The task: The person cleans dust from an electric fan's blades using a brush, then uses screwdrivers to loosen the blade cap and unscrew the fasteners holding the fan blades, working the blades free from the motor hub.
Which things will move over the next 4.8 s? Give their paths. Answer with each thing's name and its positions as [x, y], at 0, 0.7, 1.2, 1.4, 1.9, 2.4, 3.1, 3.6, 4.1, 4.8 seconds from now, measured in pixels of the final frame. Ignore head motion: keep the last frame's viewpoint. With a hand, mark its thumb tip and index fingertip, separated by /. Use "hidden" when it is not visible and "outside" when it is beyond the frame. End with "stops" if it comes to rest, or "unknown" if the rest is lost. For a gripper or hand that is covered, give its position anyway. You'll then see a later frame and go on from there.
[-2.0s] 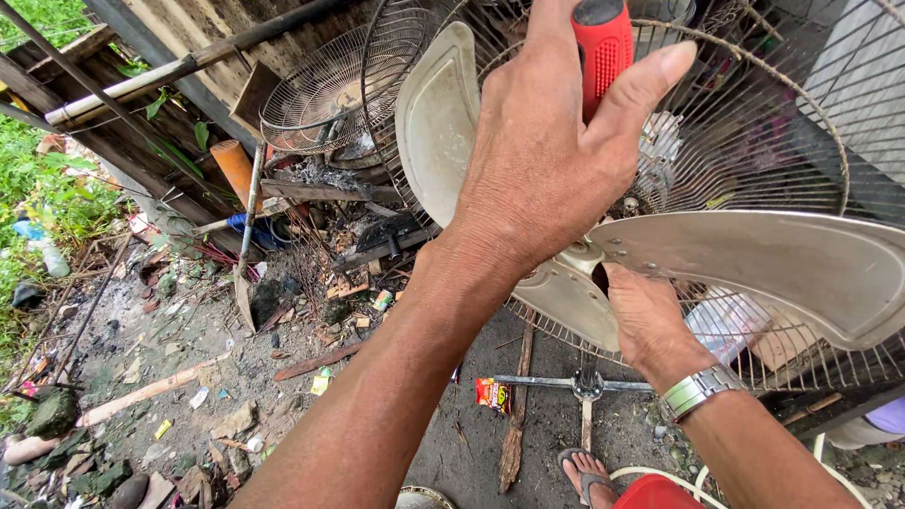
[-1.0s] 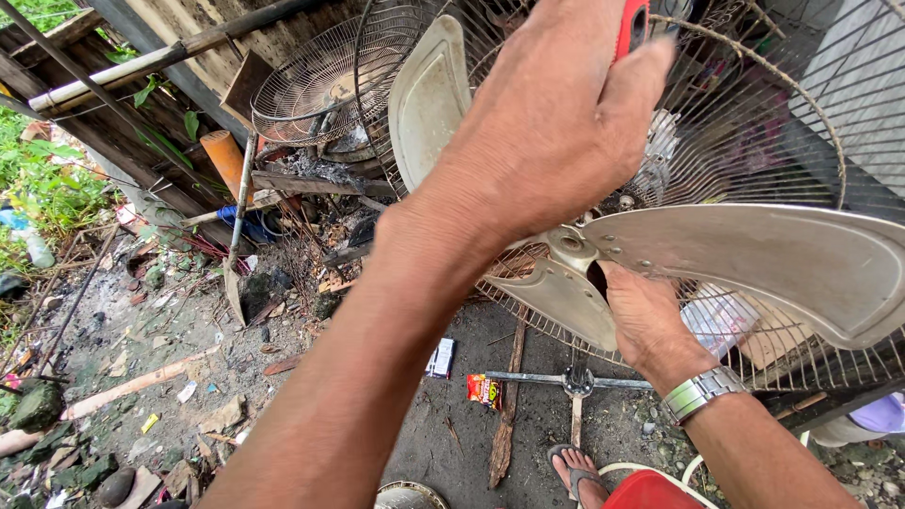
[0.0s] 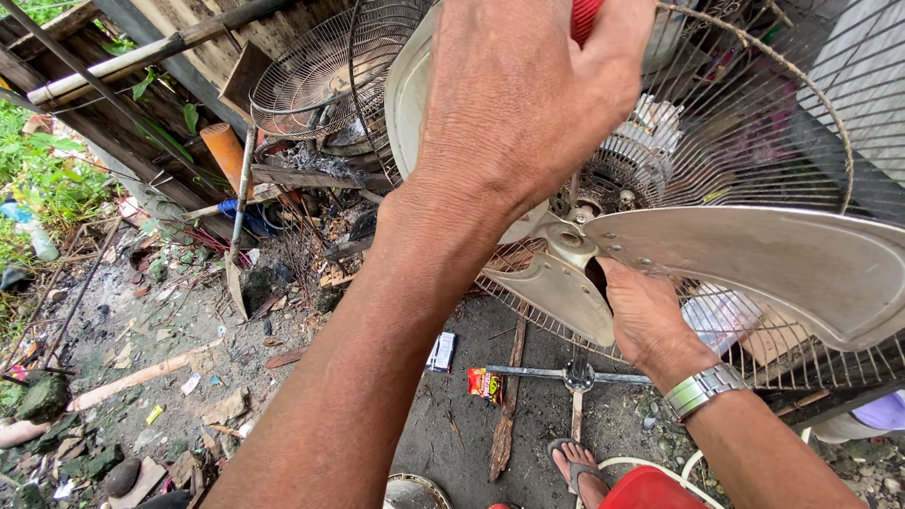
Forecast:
three-blade metal fan propeller: [571, 242] [571, 247] [569, 249] [564, 245] [561, 252] [557, 256] [554, 253] stops
left hand: outside [582, 198]/[572, 179] [590, 181]/[600, 175] [564, 199]/[585, 173] [583, 214]/[592, 176] [579, 220]/[593, 180] [585, 228]/[582, 180] [580, 209]/[573, 186] [568, 210]/[572, 208] [557, 209]/[580, 220]
right hand: [596, 253]/[595, 245] [590, 255]/[589, 247] [588, 258]/[582, 257] [585, 254]/[580, 245] [580, 251]/[571, 243] [574, 247]/[563, 246] [580, 238]/[558, 248] [577, 249]/[564, 246] [576, 255]/[566, 252] [574, 258]/[564, 254]

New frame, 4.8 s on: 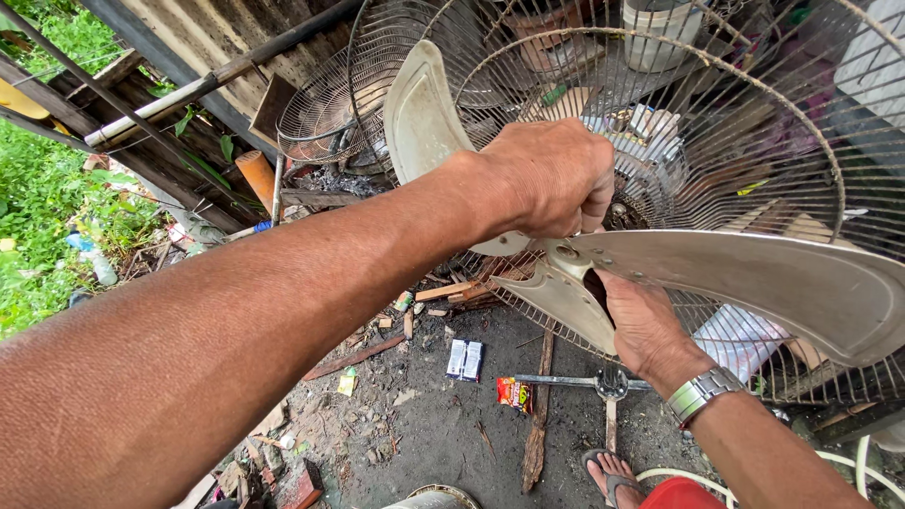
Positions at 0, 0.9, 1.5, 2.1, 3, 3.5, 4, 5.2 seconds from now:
red-handled screwdriver: hidden hidden [498, 265] [493, 92] [531, 74] [547, 82] [555, 131] [565, 182]
three-blade metal fan propeller: [567, 256] [569, 256] [573, 248] [573, 247] [577, 252] [575, 256] [575, 263] [582, 271]
left hand: [566, 216]/[590, 226] [569, 181]/[579, 203] [546, 118]/[555, 114] [518, 90]/[495, 40] [584, 53]/[538, 31] [584, 82]/[533, 24] [577, 129]/[551, 81] [573, 85]/[568, 126]
right hand: [592, 264]/[583, 260] [595, 263]/[584, 262] [606, 264]/[587, 259] [612, 272]/[602, 248] [627, 262]/[633, 249] [620, 262]/[628, 255] [615, 273]/[615, 261] [628, 270]/[646, 259]

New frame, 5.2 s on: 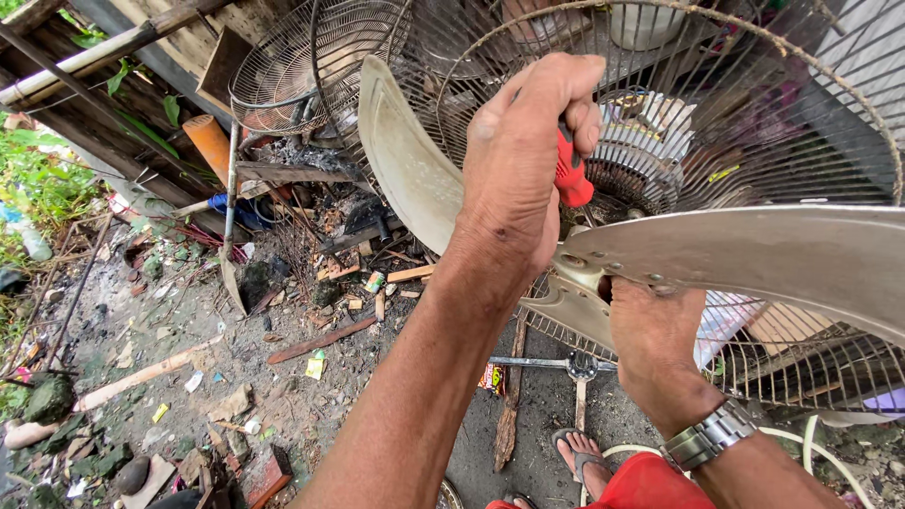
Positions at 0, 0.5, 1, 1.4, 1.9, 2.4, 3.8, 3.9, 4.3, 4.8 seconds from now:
red-handled screwdriver: [570, 173] [560, 180] [553, 109] [517, 96] [445, 114] [374, 131] [245, 237] [247, 225] [278, 159] [343, 126]
three-blade metal fan propeller: [575, 264] [574, 268] [573, 248] [567, 222] [567, 222] [567, 222] [567, 222] [567, 222] [567, 222] hidden
left hand: [587, 61]/[577, 109] [576, 82]/[559, 126] outside/[580, 37] outside/[515, 19] outside/[509, 70] [397, 64]/[434, 122] [126, 171]/[173, 186] [136, 158]/[179, 177] [208, 96]/[242, 120] [314, 85]/[332, 120]
right hand: [615, 259]/[632, 248] [611, 266]/[643, 257] [605, 259]/[616, 240] [620, 260]/[624, 270] [564, 248]/[541, 282] [523, 241]/[498, 263] [374, 266]/[364, 280] [369, 249]/[360, 262] [371, 191]/[363, 192] [406, 149]/[396, 147]

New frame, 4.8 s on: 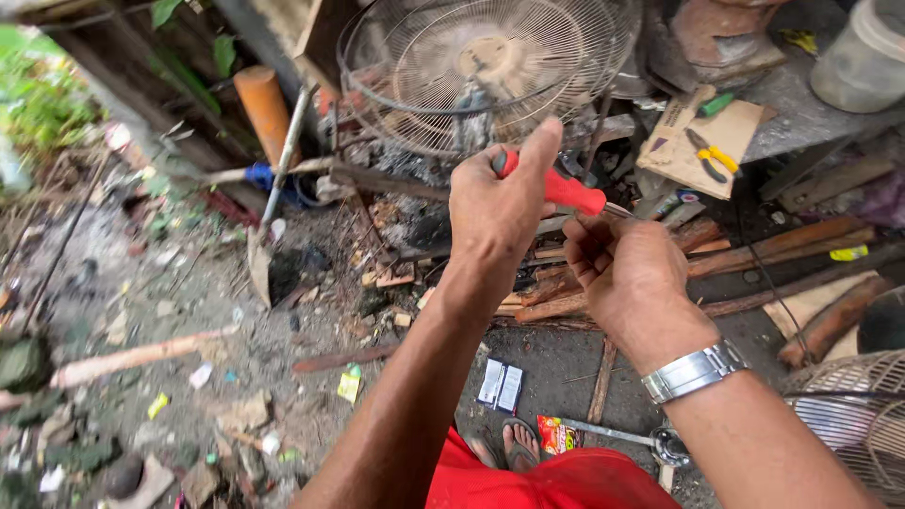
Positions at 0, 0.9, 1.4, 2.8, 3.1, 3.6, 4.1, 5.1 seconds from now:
red-handled screwdriver: [570, 191] [695, 249] [713, 227] [742, 216] [721, 211] [721, 221] [676, 271] [548, 415]
green-handled screwdriver: [717, 103] [717, 103] [717, 103] [726, 129] [717, 129] [735, 137] [728, 140] [623, 279]
yellow-handled pliers: [710, 156] [710, 156] [710, 156] [710, 156] [710, 156] [739, 167] [704, 209] [593, 340]
left hand: [549, 127]/[546, 174] [701, 214]/[693, 225] [721, 201]/[704, 211] [711, 167]/[736, 146] [729, 148]/[723, 133] [751, 144]/[752, 142] [730, 175]/[734, 167] [647, 294]/[647, 287]
right hand: [610, 217]/[594, 211] [746, 225]/[735, 232] [736, 204]/[726, 204] [709, 189]/[783, 170] [690, 194]/[749, 168] [696, 201]/[732, 207] [685, 194]/[664, 203] [597, 345]/[563, 382]

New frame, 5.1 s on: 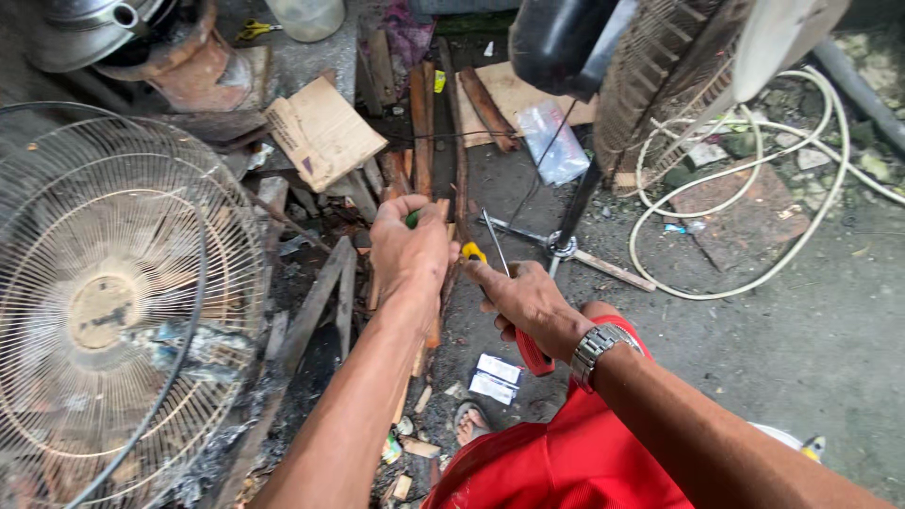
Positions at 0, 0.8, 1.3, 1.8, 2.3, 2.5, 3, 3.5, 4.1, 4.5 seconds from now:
red-handled screwdriver: [523, 325] [698, 264] [721, 246] [665, 218] [682, 275] [718, 312] [777, 354] [753, 417] [717, 450] [719, 475]
green-handled screwdriver: [414, 218] [525, 247] [560, 263] [536, 250] [590, 362] [654, 431] [814, 478] outside outside outside
yellow-handled pliers: [472, 254] [633, 214] [659, 222] [599, 207] [649, 322] [703, 378] [789, 441] outside outside outside
left hand: [432, 204]/[424, 204] [516, 229]/[511, 232] [545, 255]/[544, 257] [520, 248]/[512, 252] [596, 373]/[581, 380] [659, 422]/[634, 429] [805, 460]/[768, 453] [769, 498]/[767, 505] outside [714, 503]/outside
right hand: [468, 261]/[494, 304] [611, 234]/[629, 255] [632, 241]/[659, 259] [584, 222]/[609, 239] [628, 329]/[636, 322] [680, 381]/[673, 364] [762, 432]/[747, 397] [774, 490]/[736, 464] [721, 496]/[697, 508] outside

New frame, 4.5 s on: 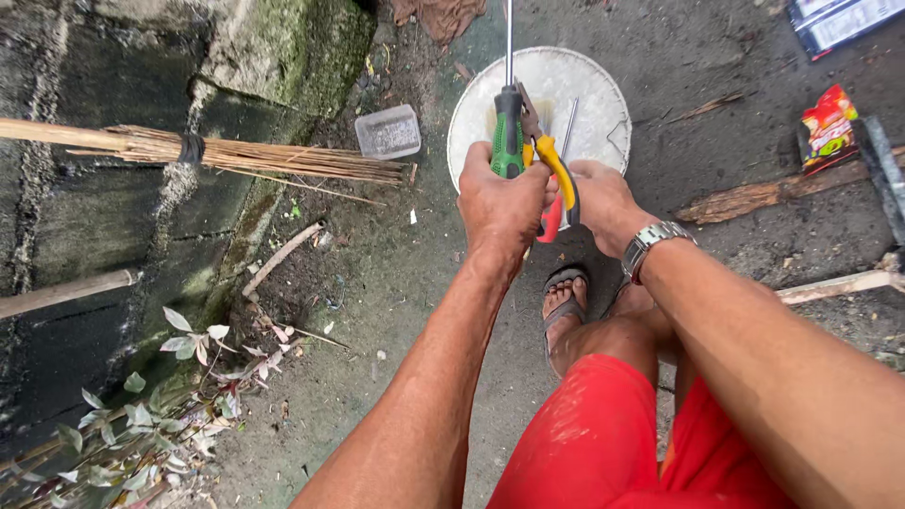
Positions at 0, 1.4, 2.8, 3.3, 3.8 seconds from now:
red-handled screwdriver: [553, 205] [584, 225] [584, 225] hidden hidden

